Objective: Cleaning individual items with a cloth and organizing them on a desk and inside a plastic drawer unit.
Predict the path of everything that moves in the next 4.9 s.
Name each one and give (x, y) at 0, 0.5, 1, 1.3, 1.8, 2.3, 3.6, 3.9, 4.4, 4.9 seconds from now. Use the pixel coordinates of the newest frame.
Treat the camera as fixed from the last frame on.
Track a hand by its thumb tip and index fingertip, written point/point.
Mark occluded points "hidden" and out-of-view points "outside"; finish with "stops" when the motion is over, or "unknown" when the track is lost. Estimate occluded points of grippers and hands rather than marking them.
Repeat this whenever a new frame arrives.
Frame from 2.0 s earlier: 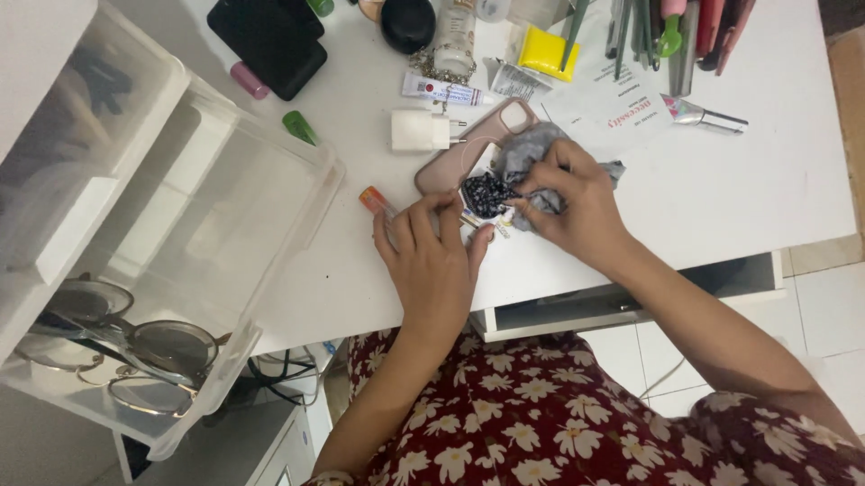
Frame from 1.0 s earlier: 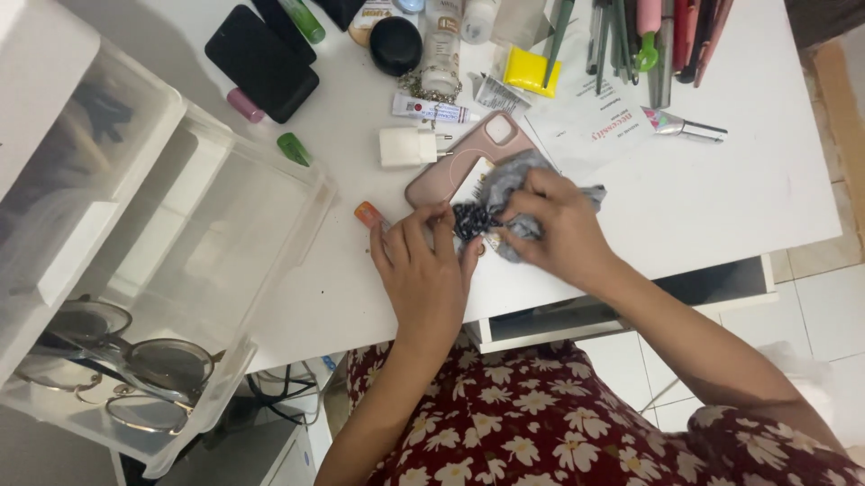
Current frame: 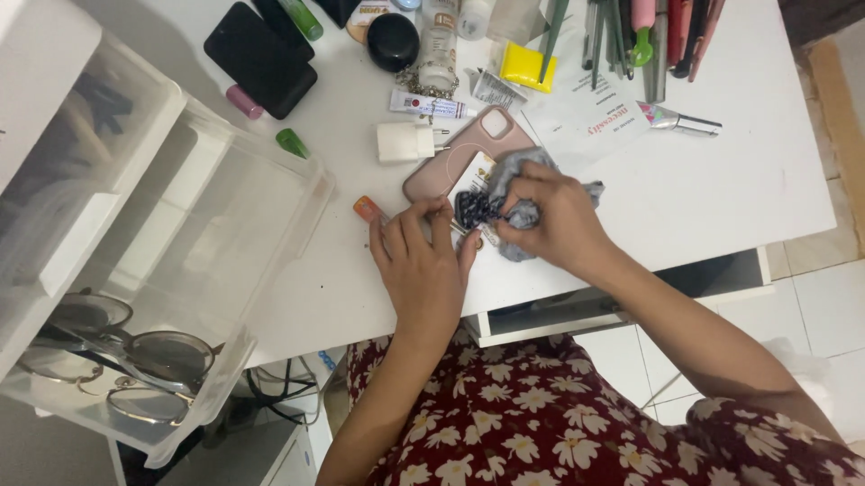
grey cloth with dark patterned end: (514, 197) (513, 199) (513, 197) (516, 190) (508, 178) (510, 178) (555, 216) (543, 224) (513, 237) (561, 222)
white printed card with QR code: (474, 184) (474, 184) (477, 180) (476, 184) (463, 225) (462, 226) (483, 132) stops
white printed card with QR code: hidden hidden hidden hidden hidden hidden (479, 242) (466, 255) (474, 249) (482, 243)
left hand: (477, 235)/(444, 210) (477, 236)/(445, 209) (478, 239)/(445, 210) (479, 238)/(444, 213) (478, 239)/(442, 209) (480, 239)/(441, 214) (506, 337)/(481, 280) (479, 320)/(480, 284) stops
right hand: (503, 225)/(518, 209) (499, 226)/(516, 210) (499, 223)/(516, 207) (498, 224)/(515, 208) (500, 221)/(464, 196) (496, 227)/(464, 205) (523, 255)/(508, 219) (512, 262)/(483, 235) (499, 269)/(466, 243) (530, 264)/(506, 236)

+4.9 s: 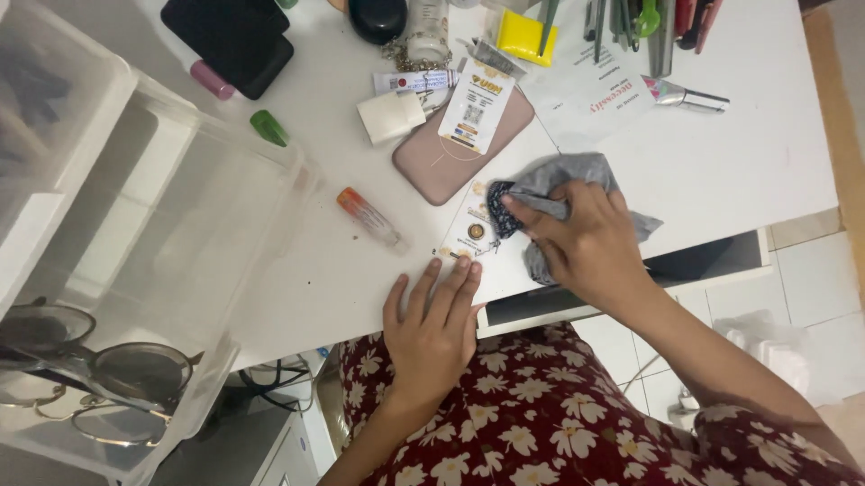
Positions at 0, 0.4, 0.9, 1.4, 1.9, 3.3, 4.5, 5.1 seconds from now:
grey cloth with dark patterned end: (557, 200) (550, 222) (577, 178) (584, 185) (564, 189) (524, 223) (514, 255) (515, 248)
white printed card with QR code: (474, 224) (469, 225) (474, 217) (471, 206) (490, 220) (481, 231) (486, 222) (484, 224)
left hand: (474, 306)/(474, 268) (472, 305)/(472, 267) (479, 291)/(466, 257) (454, 233)/(420, 193) (509, 280)/(477, 254) (492, 269)/(452, 232) (478, 266)/(449, 232) (480, 268)/(448, 230)
right hand: (525, 245)/(499, 217) (520, 267)/(493, 237) (558, 195)/(564, 146) (561, 198)/(576, 147) (563, 193)/(561, 151) (543, 248)/(502, 227) (542, 267)/(507, 254) (534, 255)/(505, 248)

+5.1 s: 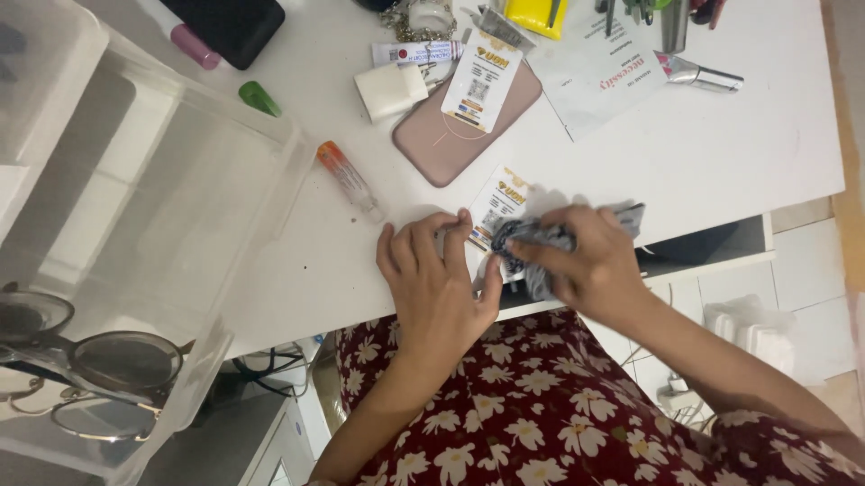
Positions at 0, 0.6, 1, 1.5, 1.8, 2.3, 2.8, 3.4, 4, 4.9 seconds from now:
grey cloth with dark patterned end: (545, 243) (519, 247) (531, 239) (533, 182) (547, 166) (593, 132) (615, 134) stops
white printed card with QR code: (481, 81) (481, 81) (481, 81) (481, 81) (481, 81) (481, 81) (487, 102) (543, 106) (415, 125) (123, 273)
white printed card with QR code: (499, 212) (509, 204) (509, 175) (500, 205) (508, 198) (508, 186) (509, 205) (514, 106) (364, 134) (79, 322)
left hand: (492, 259)/(460, 218) (491, 271)/(462, 223) (498, 274)/(465, 223) (503, 261)/(474, 216) (503, 261)/(476, 218) (499, 229)/(475, 207) (486, 163)/(475, 100) (476, 157)/(481, 147) (408, 212)/(411, 212) (175, 430)/(134, 417)
right hand: (546, 245)/(517, 238) (521, 265)/(484, 251) (549, 253)/(501, 240) (534, 196)/(504, 176) (557, 179)/(524, 154) (587, 174)/(579, 125) (506, 280)/(496, 235) (557, 164)/(571, 168) (475, 219)/(448, 199) (156, 289)/(125, 298)

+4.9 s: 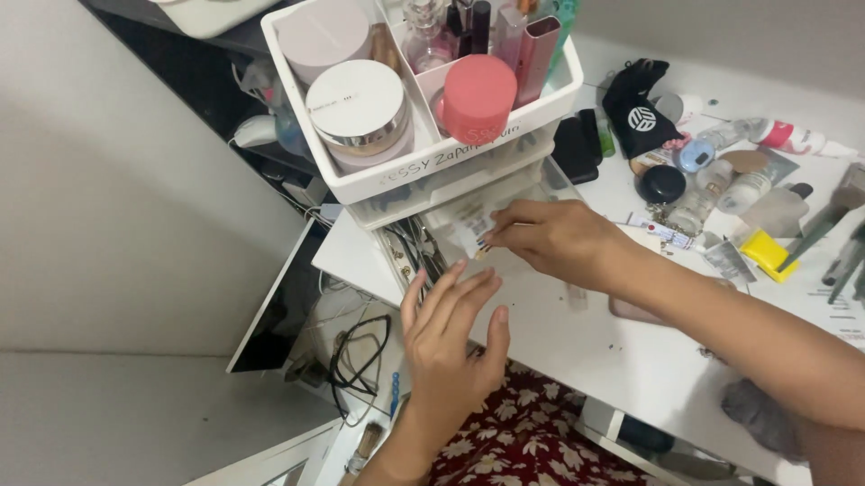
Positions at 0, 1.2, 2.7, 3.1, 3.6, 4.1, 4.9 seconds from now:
grey cloth with dark patterned end: (764, 416) (764, 416) (764, 416) (764, 416) (764, 416) (742, 377) (695, 321)
pink phone case: (649, 308) (649, 308) (649, 308) (649, 308) (673, 297) (675, 310) (660, 344)
brown round-framed eyeglasses: (426, 250) (441, 248) (445, 255) (466, 241) stops
left hand: (500, 308)/(496, 286) (476, 299)/(460, 270) (430, 285)/(416, 262) (589, 349)/(593, 311) (646, 314)/(654, 285) (678, 337)/(668, 279) (682, 390)/(653, 315)
right hand: (508, 245)/(494, 238) (454, 246)/(449, 243) (452, 265)/(437, 230) (514, 263)/(492, 214) (745, 345)/(758, 301) (775, 374)/(788, 347) (705, 322)/(715, 315)

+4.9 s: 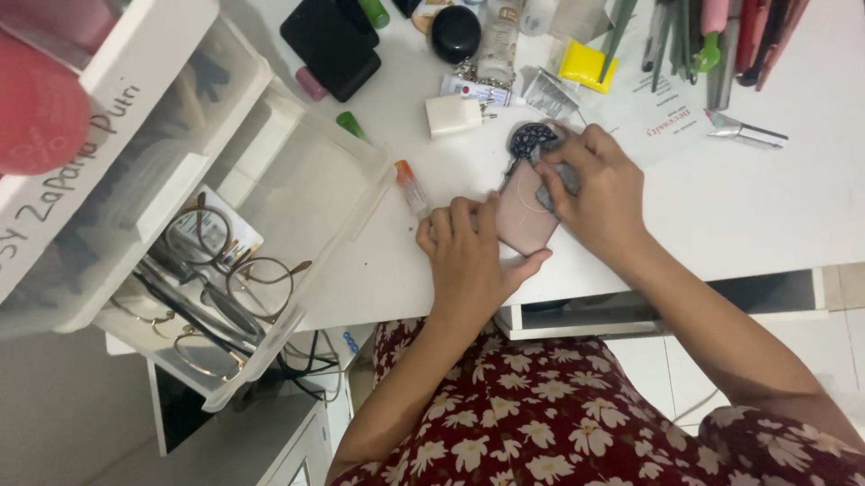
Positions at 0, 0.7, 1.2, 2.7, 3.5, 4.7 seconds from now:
grey cloth with dark patterned end: (551, 159) (542, 208) (555, 209) (610, 175) (655, 193) (646, 162)
pink phone case: (530, 203) (550, 178) (549, 183) (570, 236) (576, 215) (576, 217)
left hand: (549, 258)/(492, 199) (545, 254)/(496, 202) (547, 255)/(496, 210) (588, 292)/(544, 214) (578, 279)/(537, 201) (582, 277)/(536, 213)
right hand: (544, 175)/(550, 164) (528, 221)/(528, 204) (534, 227)/(535, 212) (581, 200)/(589, 187) (603, 209)/(616, 179) (605, 194)/(592, 171)

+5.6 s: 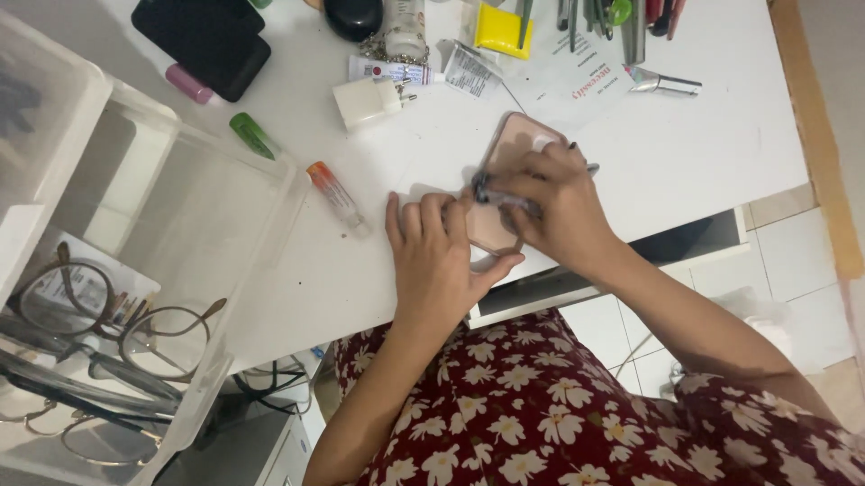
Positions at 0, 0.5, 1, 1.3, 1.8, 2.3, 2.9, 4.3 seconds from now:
grey cloth with dark patterned end: (511, 196) (543, 192) (528, 193) (502, 239) (508, 220) (530, 232) (553, 182) (595, 121)
pink phone case: (511, 184) (511, 185) (514, 189) (518, 181) (528, 181) (526, 180) (519, 188) (518, 189)
right hand: (512, 215)/(495, 194) (559, 198)/(532, 189) (538, 195)/(521, 179) (507, 255)/(492, 236) (513, 216)/(506, 193) (536, 227)/(519, 226) (564, 186)/(545, 174) (542, 168)/(530, 160)

